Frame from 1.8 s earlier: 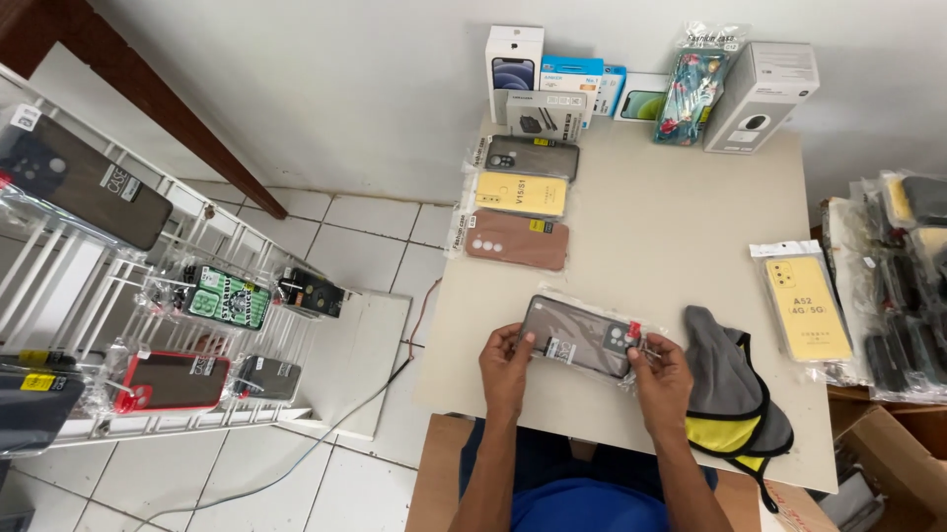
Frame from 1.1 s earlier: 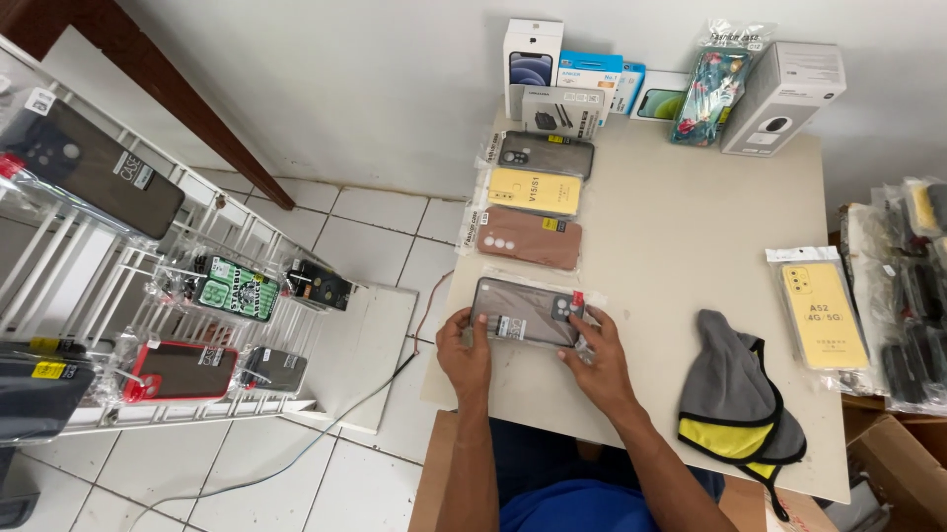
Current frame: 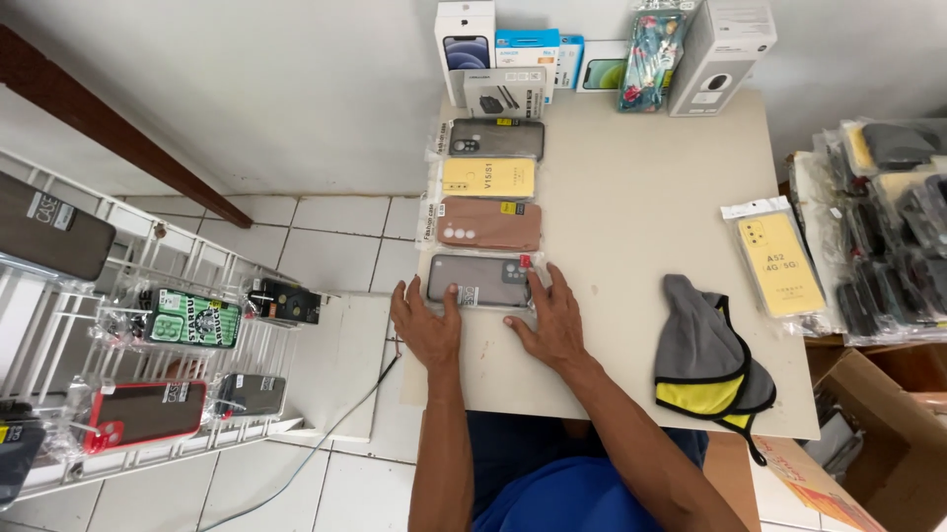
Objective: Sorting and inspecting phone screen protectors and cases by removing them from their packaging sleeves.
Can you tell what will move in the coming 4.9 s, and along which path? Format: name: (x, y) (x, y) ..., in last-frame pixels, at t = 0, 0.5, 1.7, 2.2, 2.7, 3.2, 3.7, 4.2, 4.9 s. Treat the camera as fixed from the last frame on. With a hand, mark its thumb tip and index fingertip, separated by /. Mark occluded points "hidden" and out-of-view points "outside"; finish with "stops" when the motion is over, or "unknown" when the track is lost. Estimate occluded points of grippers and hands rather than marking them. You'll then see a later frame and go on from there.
smoky gray phone case in plastic packaging: (479, 281) (478, 293) (521, 299) (487, 284) (489, 283) (480, 274) (482, 288) stops
clear plastic sleeve with white header: (778, 259) (778, 259) (778, 259) (778, 259) (778, 259) (778, 259) (778, 259) (779, 249) (746, 248)
transparent phone case: (781, 263) (781, 263) (781, 263) (781, 263) (781, 263) (781, 263) (781, 263) (782, 256) (748, 255)
yellow A52 paper insert with white back: (781, 263) (781, 263) (781, 263) (781, 263) (781, 263) (781, 263) (781, 263) (782, 256) (748, 255)
left hand: (453, 286)/(417, 279) (456, 299)/(423, 289) (500, 337)/(477, 310) (458, 309)/(447, 291) (493, 295)/(468, 269) (491, 292)/(468, 266) (650, 300)/(644, 281) (791, 312)/(773, 256) (741, 269)/(710, 250)
right hand: (506, 317)/(528, 272) (526, 312)/(531, 305) (555, 311)/(563, 290) (516, 301)/(524, 283) (517, 265)/(529, 233) (514, 273)/(523, 241) (721, 289)/(737, 271) (763, 293)/(814, 275) (761, 279)/(787, 276)

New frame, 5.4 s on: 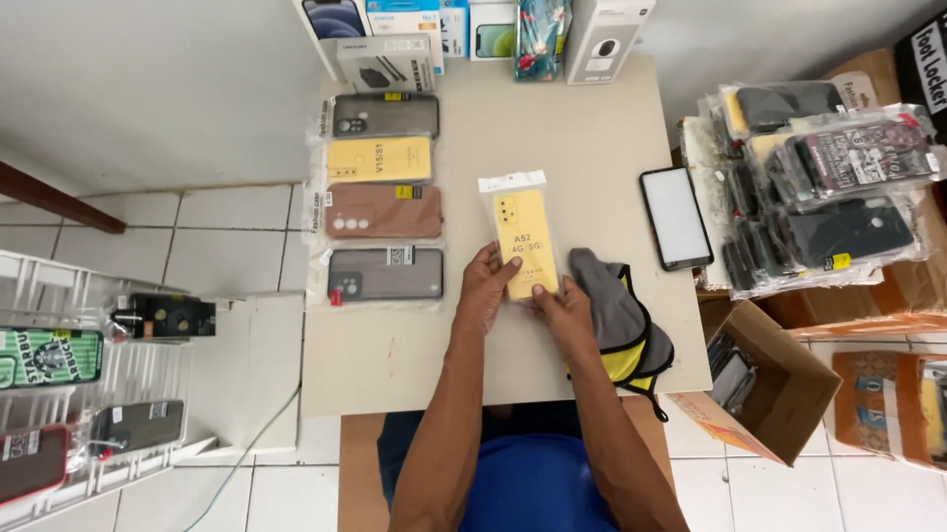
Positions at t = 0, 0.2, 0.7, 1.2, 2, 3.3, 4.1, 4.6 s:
clear plastic sleeve with white header: (522, 238) (516, 237) (514, 239) (511, 233) (517, 235) (507, 263) (499, 261) (519, 254)
transparent phone case: (525, 244) (519, 241) (516, 243) (516, 238) (520, 242) (509, 271) (504, 267) (523, 263)
left hand: (522, 259)/(507, 240) (512, 258)/(495, 245) (515, 262)/(490, 241) (521, 268)/(504, 243) (523, 269)/(510, 247) (480, 235)/(536, 240) (463, 238)/(516, 228) (501, 232)/(546, 229)
right hand: (535, 282)/(540, 274) (569, 267)/(549, 268) (547, 288)/(548, 290) (531, 288)/(536, 297) (536, 289)/(539, 294) (511, 320)/(508, 319) (544, 326)/(544, 318) (548, 311)/(546, 315)

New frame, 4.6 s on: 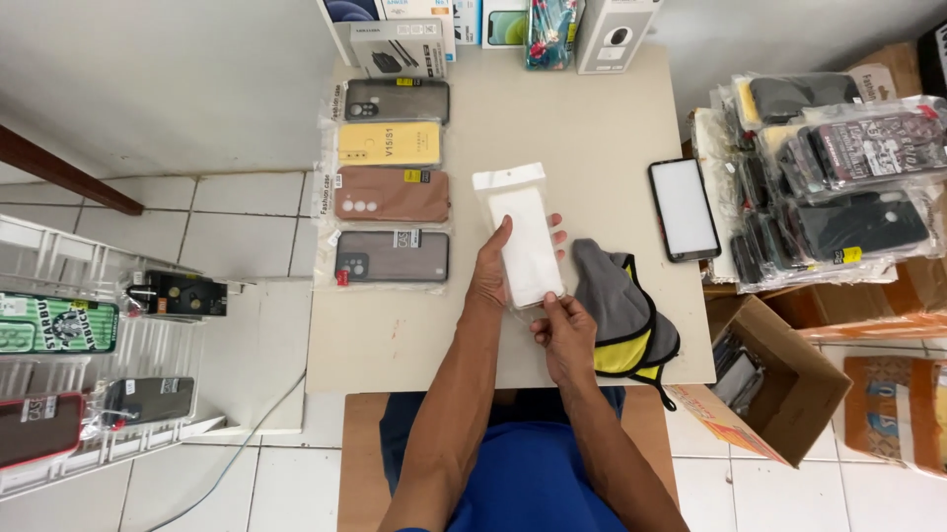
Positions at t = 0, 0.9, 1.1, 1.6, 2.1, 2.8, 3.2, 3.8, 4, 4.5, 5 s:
clear plastic sleeve with white header: (522, 239) (517, 232) (508, 231) (515, 224) (498, 213) stops
transparent phone case: (525, 247) (537, 294) (563, 333) (578, 268) (528, 236) (523, 238) (523, 237) (523, 237) (523, 237) (526, 238) (536, 241)
white foam insert: (525, 247) (537, 294) (564, 332) (578, 268) (527, 236) (522, 239) (520, 230) (583, 182) (573, 195) stops
left hand: (503, 214)/(549, 214) (483, 181)/(494, 187) (474, 174)/(489, 184) (500, 183)/(469, 176) (514, 275)/(498, 249) (519, 285)/(502, 260) (512, 282)/(503, 258) (522, 286)/(511, 265) (522, 286)/(514, 268) (522, 286)/(508, 256) (516, 282)/(498, 251)
right hand: (549, 295)/(547, 300) (561, 336)/(565, 338) (600, 371)/(596, 366) (594, 317)/(597, 311) (540, 277)/(544, 273) (535, 285)/(527, 260) (535, 266)/(534, 254) (601, 205)/(603, 191) (568, 241)/(577, 222) (542, 257)/(550, 250) (552, 261)/(554, 258)

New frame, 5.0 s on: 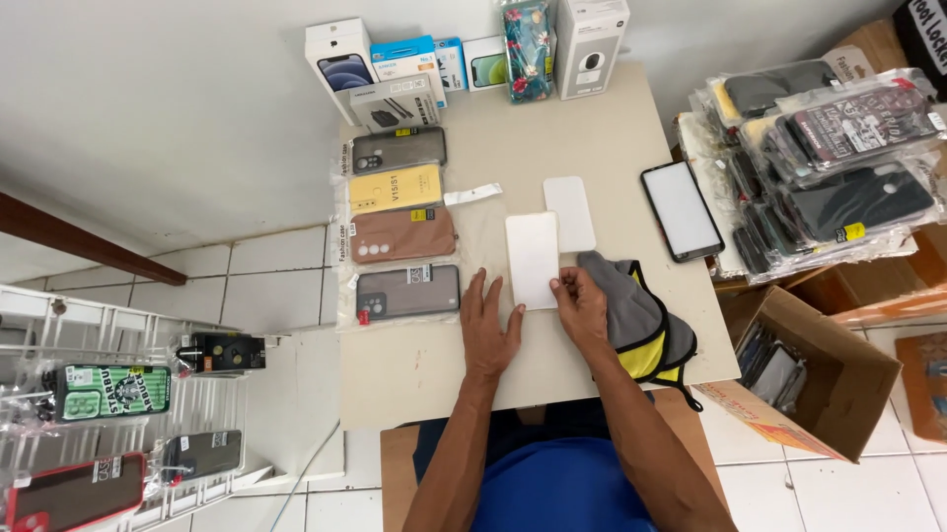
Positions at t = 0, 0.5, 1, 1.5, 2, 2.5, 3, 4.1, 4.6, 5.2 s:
transparent phone case: (534, 262) (540, 260) (530, 277) (531, 284) (536, 286) (535, 293) (535, 292) (516, 322) (514, 309) (523, 296)
yellow A52 paper insert with white back: (534, 262) (540, 260) (530, 277) (529, 284) (537, 286) (540, 277) (609, 263) (498, 237) (521, 199) (567, 290)
left hand: (522, 303)/(500, 276) (521, 282)/(496, 260) (511, 268)/(519, 268) (512, 270)/(520, 272) (523, 274)/(528, 279) (511, 273)/(527, 279) (513, 274)/(526, 275) (494, 292)/(512, 299) (490, 304)/(501, 304) (522, 305)/(517, 287)
right hand: (554, 279)/(556, 276) (562, 279)/(563, 273) (563, 283)/(556, 276) (554, 293)/(546, 282) (543, 305)/(566, 258) (557, 298)/(552, 282) (676, 287)/(605, 264) (507, 291)/(505, 234) (527, 244)/(535, 199) (574, 309)/(589, 279)

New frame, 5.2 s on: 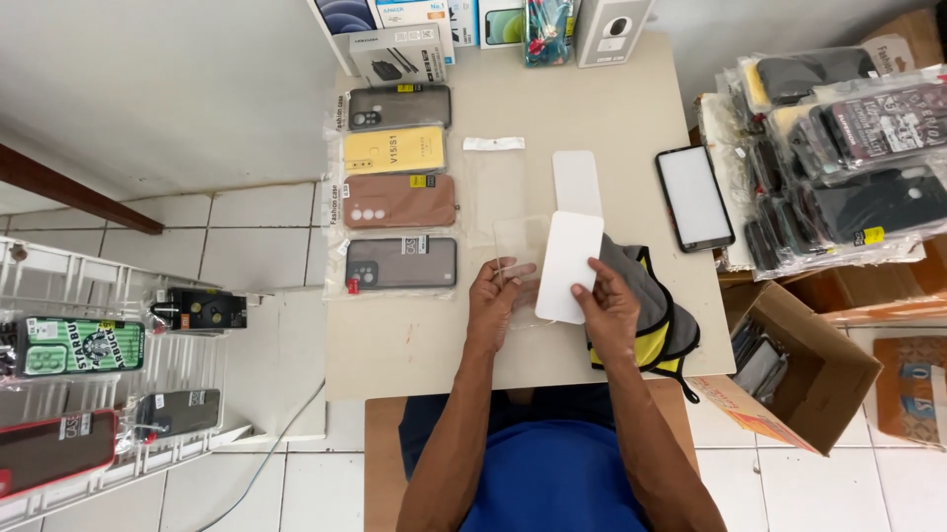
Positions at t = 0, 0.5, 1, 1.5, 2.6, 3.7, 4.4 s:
yellow A52 paper insert with white back: (568, 267) (531, 274) (530, 271) (527, 271) (532, 276) stops
right hand: (573, 287)/(591, 258) (547, 291)/(549, 269) (546, 306)/(550, 282) (543, 305)/(548, 280) (549, 244)/(555, 235) (555, 263)/(560, 251) (556, 271)/(560, 260)

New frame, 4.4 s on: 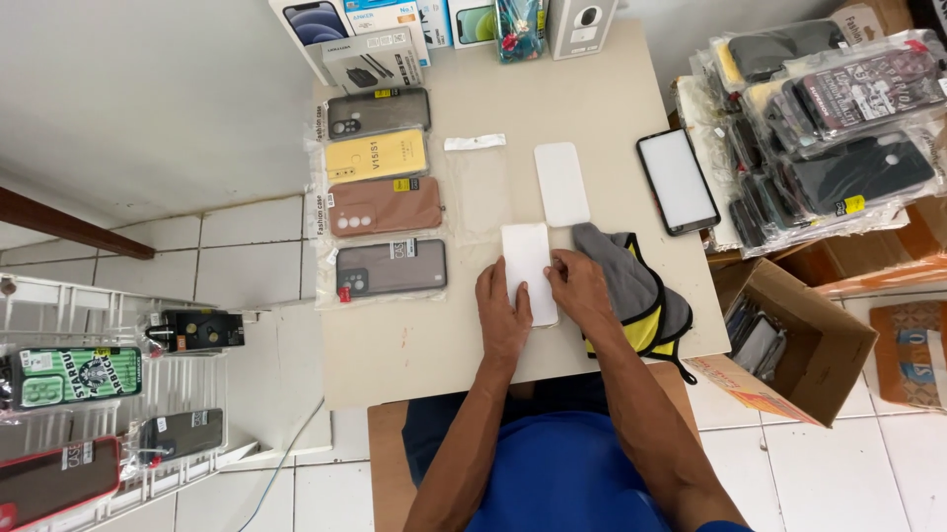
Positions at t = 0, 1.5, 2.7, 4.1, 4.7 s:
transparent phone case: (528, 275) (518, 261) (517, 266) (571, 192) (572, 195)
yellow A52 paper insert with white back: (528, 275) (510, 260) hidden hidden hidden
white foam insert: (561, 183) (541, 250) (517, 268) (571, 192) (571, 195)
left hand: (519, 283)/(501, 256) (510, 259)/(509, 247) (499, 259)/(509, 250) (529, 273)/(530, 261) (510, 270)/(501, 249)
right hand: (547, 267)/(550, 255) (546, 275)/(566, 252) (531, 289)/(537, 279) (573, 225)/(587, 214) (577, 222)/(599, 205)

